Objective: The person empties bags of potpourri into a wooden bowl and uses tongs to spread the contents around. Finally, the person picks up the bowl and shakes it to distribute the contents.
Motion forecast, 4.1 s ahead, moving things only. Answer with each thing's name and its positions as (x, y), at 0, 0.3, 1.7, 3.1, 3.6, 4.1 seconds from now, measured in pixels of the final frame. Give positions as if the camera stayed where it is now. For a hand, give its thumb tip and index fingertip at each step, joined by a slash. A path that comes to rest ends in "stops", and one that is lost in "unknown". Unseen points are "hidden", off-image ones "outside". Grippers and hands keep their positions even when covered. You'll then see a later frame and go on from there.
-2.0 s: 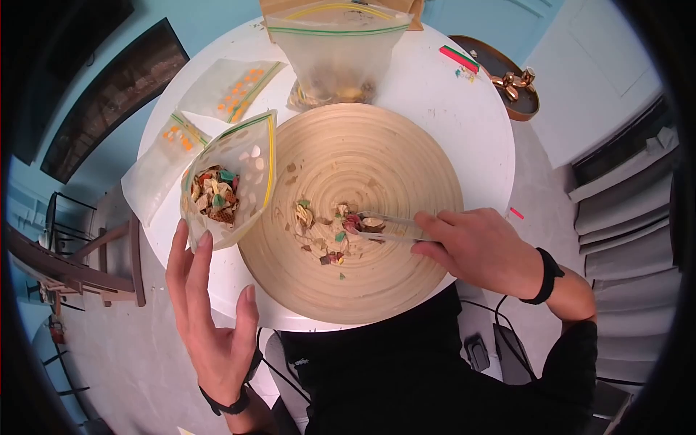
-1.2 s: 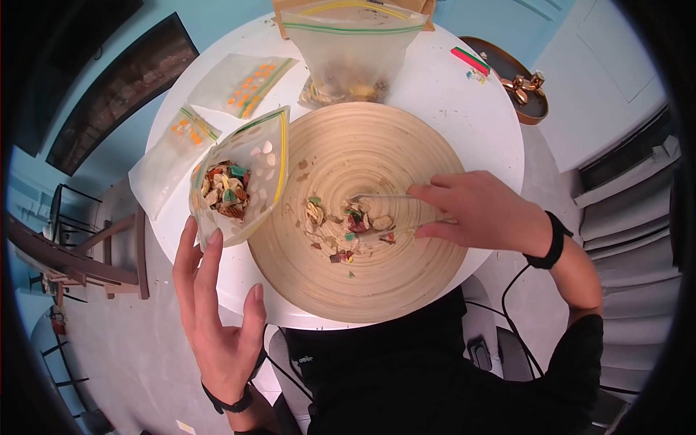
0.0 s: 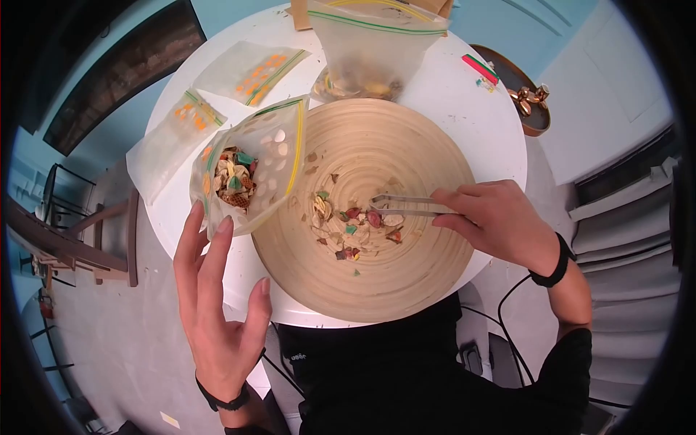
metal tongs: (415, 204) (416, 214) (432, 195) (401, 197) (403, 234) (370, 222)
left hand: (257, 284)/(226, 220) (257, 283)/(225, 223) (245, 292)/(220, 224) (248, 291)/(225, 227) (247, 298)/(218, 230) (251, 299)/(223, 231)
right hand: (441, 226)/(438, 200) (440, 238)/(438, 208) (469, 214)/(459, 176) (456, 208)/(424, 180) (460, 235)/(429, 208) (423, 240)/(395, 209)

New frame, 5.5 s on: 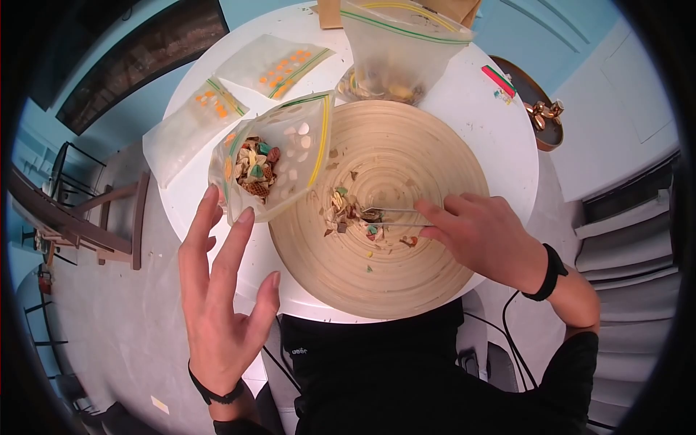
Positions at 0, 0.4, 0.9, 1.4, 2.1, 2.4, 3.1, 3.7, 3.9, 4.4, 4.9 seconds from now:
metal tongs: (400, 217) (418, 200) (381, 157) (382, 217) (371, 209) (380, 209) (392, 203) (387, 154) (438, 196) (417, 218) (416, 218)
dotted zip bag of potpourri: (271, 158) (266, 160) (257, 161) (263, 158) (267, 158) (266, 159) (265, 160) (266, 155) (267, 157) (275, 153) (276, 154)
right hand: (429, 235)/(425, 208) (448, 223)/(443, 194) (401, 196)/(399, 155) (398, 242)/(392, 197) (392, 231)/(390, 199) (399, 229)/(400, 204) (416, 223)/(416, 200) (418, 193)/(418, 149) (462, 220)/(461, 179) (441, 239)/(437, 207) (448, 239)/(444, 217)

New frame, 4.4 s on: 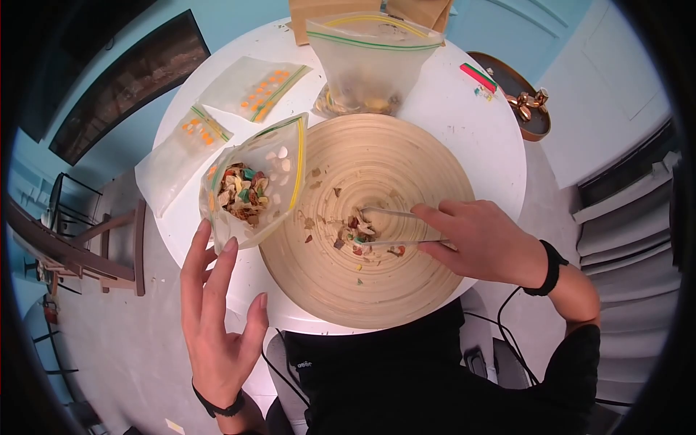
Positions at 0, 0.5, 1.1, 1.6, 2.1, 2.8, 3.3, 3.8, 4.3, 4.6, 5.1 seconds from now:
metal tongs: (400, 227) (401, 228) (315, 183) (442, 228) (399, 223) (391, 211) (389, 219) (399, 222) (354, 164) (331, 162) (400, 229)
right hand: (426, 246)/(420, 214) (433, 245)/(427, 224) (370, 202)/(355, 169) (489, 236)/(458, 211) (448, 222)/(414, 202) (423, 214)/(398, 188) (423, 221)/(400, 200) (431, 227)/(415, 209) (400, 170)/(378, 147) (372, 172)/(351, 147) (429, 237)/(415, 216)

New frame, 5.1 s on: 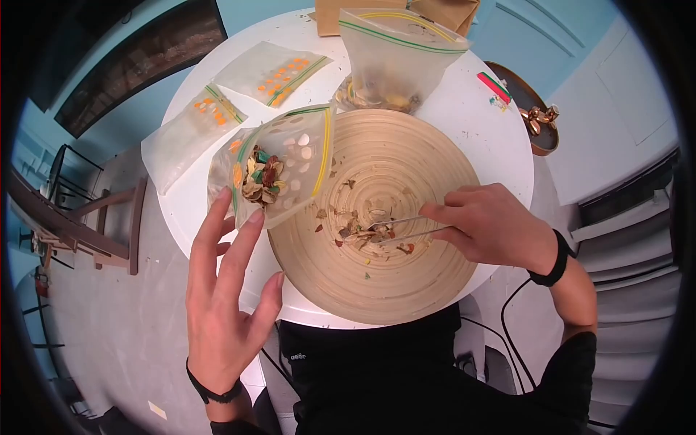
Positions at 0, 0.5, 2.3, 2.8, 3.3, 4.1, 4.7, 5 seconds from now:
metal tongs: (411, 227) (426, 199) (498, 205) stops
round wooden bowl: (374, 216) (374, 216) (374, 216) (377, 219) (379, 221) (442, 227) (475, 199) (503, 211)
dotted zip bag of potpourri: (272, 167) (266, 170) hidden hidden (253, 151) (268, 155) stops
right hand: (441, 237)/(429, 215) (462, 213)/(451, 188) unknown

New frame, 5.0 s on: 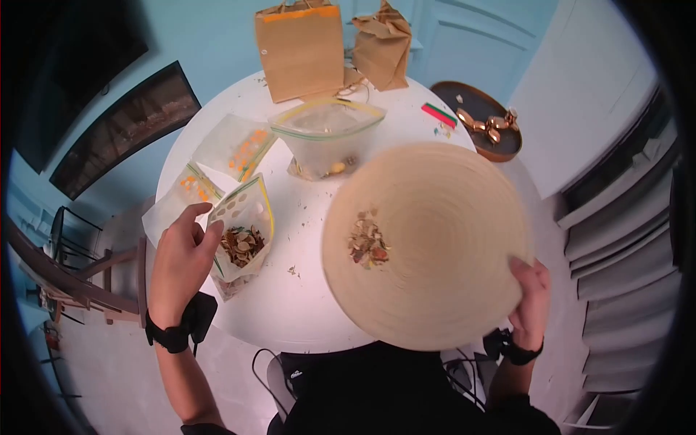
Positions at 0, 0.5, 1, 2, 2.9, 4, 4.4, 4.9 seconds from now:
round wooden bowl: (427, 246) (454, 231) (402, 170) (371, 128) (399, 273) (346, 260) stops
dotted zip bag of potpourri: (240, 236) (243, 237) (254, 242) (262, 235) (227, 187) (247, 182) stops
left hand: (215, 225)/(206, 214) (203, 228)/(207, 207) (217, 225)/(216, 192) (225, 206)/(223, 185) (177, 143)/(194, 141) (196, 274)/(208, 270) (177, 264)/(187, 285) (189, 261)/(203, 281)
right hand: (513, 259)/(498, 250) (553, 235)/(540, 231) (538, 110)/(525, 129) (497, 12)/(491, 33) (488, 283)/(474, 271) (433, 285)/(431, 260) (489, 251)/(478, 269) (468, 189)/(459, 194)

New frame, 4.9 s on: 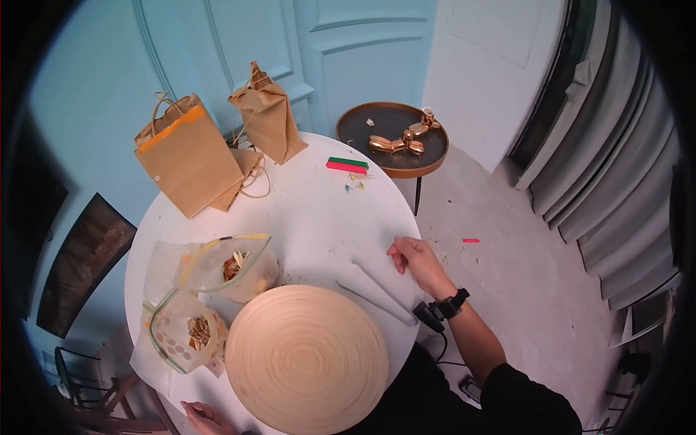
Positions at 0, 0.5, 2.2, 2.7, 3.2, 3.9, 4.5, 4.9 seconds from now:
metal tongs: (380, 295) (380, 295) hidden (339, 253) stops
dotted zip bag of potpourri: (190, 333) (190, 333) (190, 333) (190, 333) (190, 333) (190, 333) (188, 326) (169, 334)
right hand: (395, 244)/(388, 251) (395, 300)/(402, 280) unknown

